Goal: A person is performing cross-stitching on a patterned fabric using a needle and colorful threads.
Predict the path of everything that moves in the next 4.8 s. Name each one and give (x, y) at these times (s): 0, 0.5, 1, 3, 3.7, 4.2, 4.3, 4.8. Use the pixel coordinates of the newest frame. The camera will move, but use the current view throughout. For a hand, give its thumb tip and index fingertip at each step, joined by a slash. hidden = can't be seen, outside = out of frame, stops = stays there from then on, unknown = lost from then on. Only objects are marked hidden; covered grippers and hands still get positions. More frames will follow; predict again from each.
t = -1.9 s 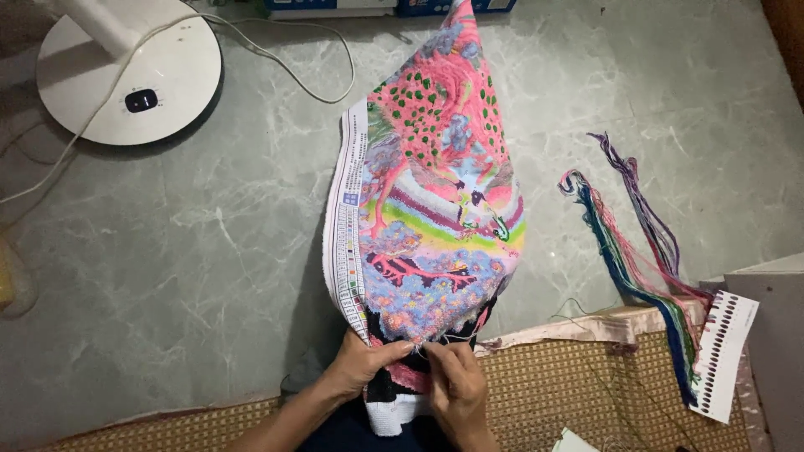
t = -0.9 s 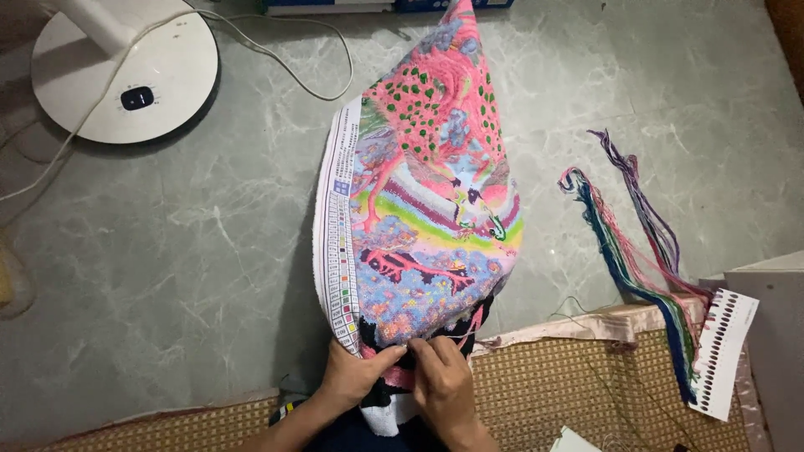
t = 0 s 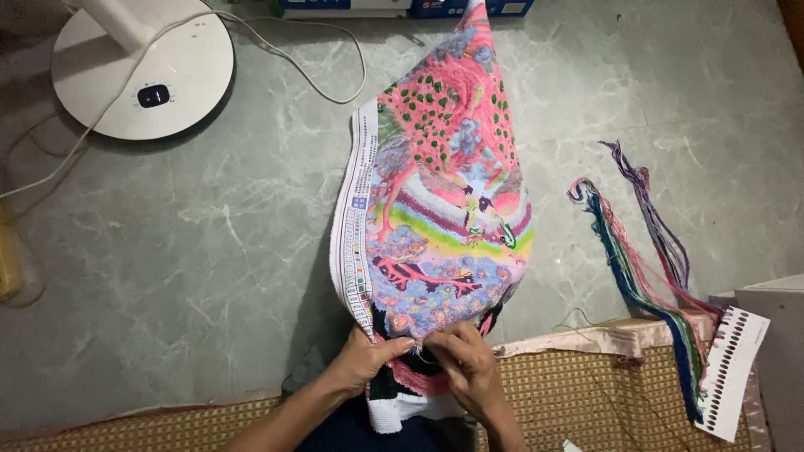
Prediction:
needle with pale thread: (423, 343) (423, 343) (428, 344) (578, 380) (425, 350) stops
right hand: (431, 351)/(425, 342) (430, 352)/(424, 345) (436, 355)/(437, 340) outside/(457, 425) (429, 365)/(422, 352) (435, 362)/(430, 343) (435, 362)/(429, 343) (435, 369)/(427, 343)

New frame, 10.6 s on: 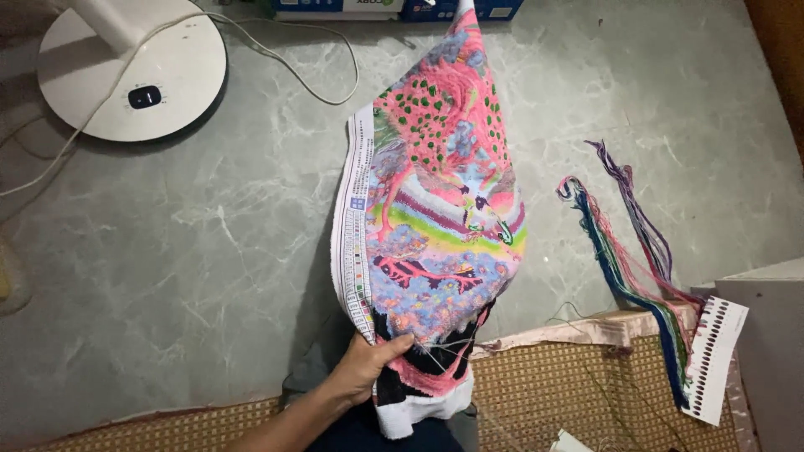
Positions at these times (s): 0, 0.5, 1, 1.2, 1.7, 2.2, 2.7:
needle with pale thread: hidden hidden (556, 396) (438, 350) (423, 348) stops

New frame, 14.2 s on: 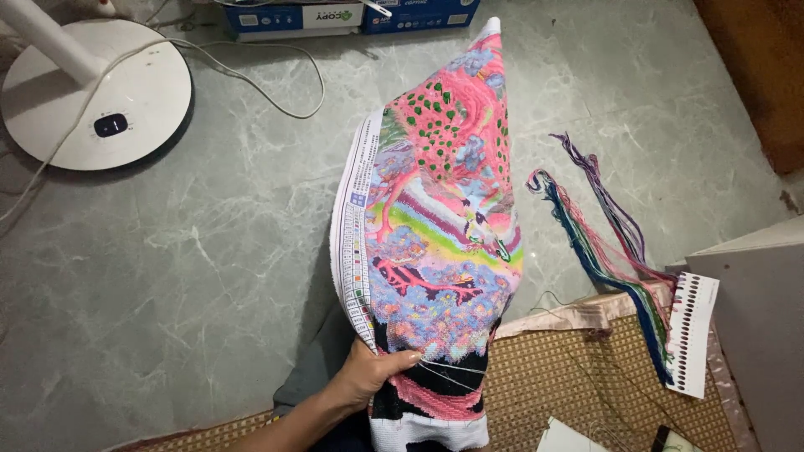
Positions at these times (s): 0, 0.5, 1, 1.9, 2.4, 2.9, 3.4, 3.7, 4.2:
needle with pale thread: hidden hidden hidden (629, 300) (560, 306) (479, 332) (472, 358) (458, 352) (441, 353)

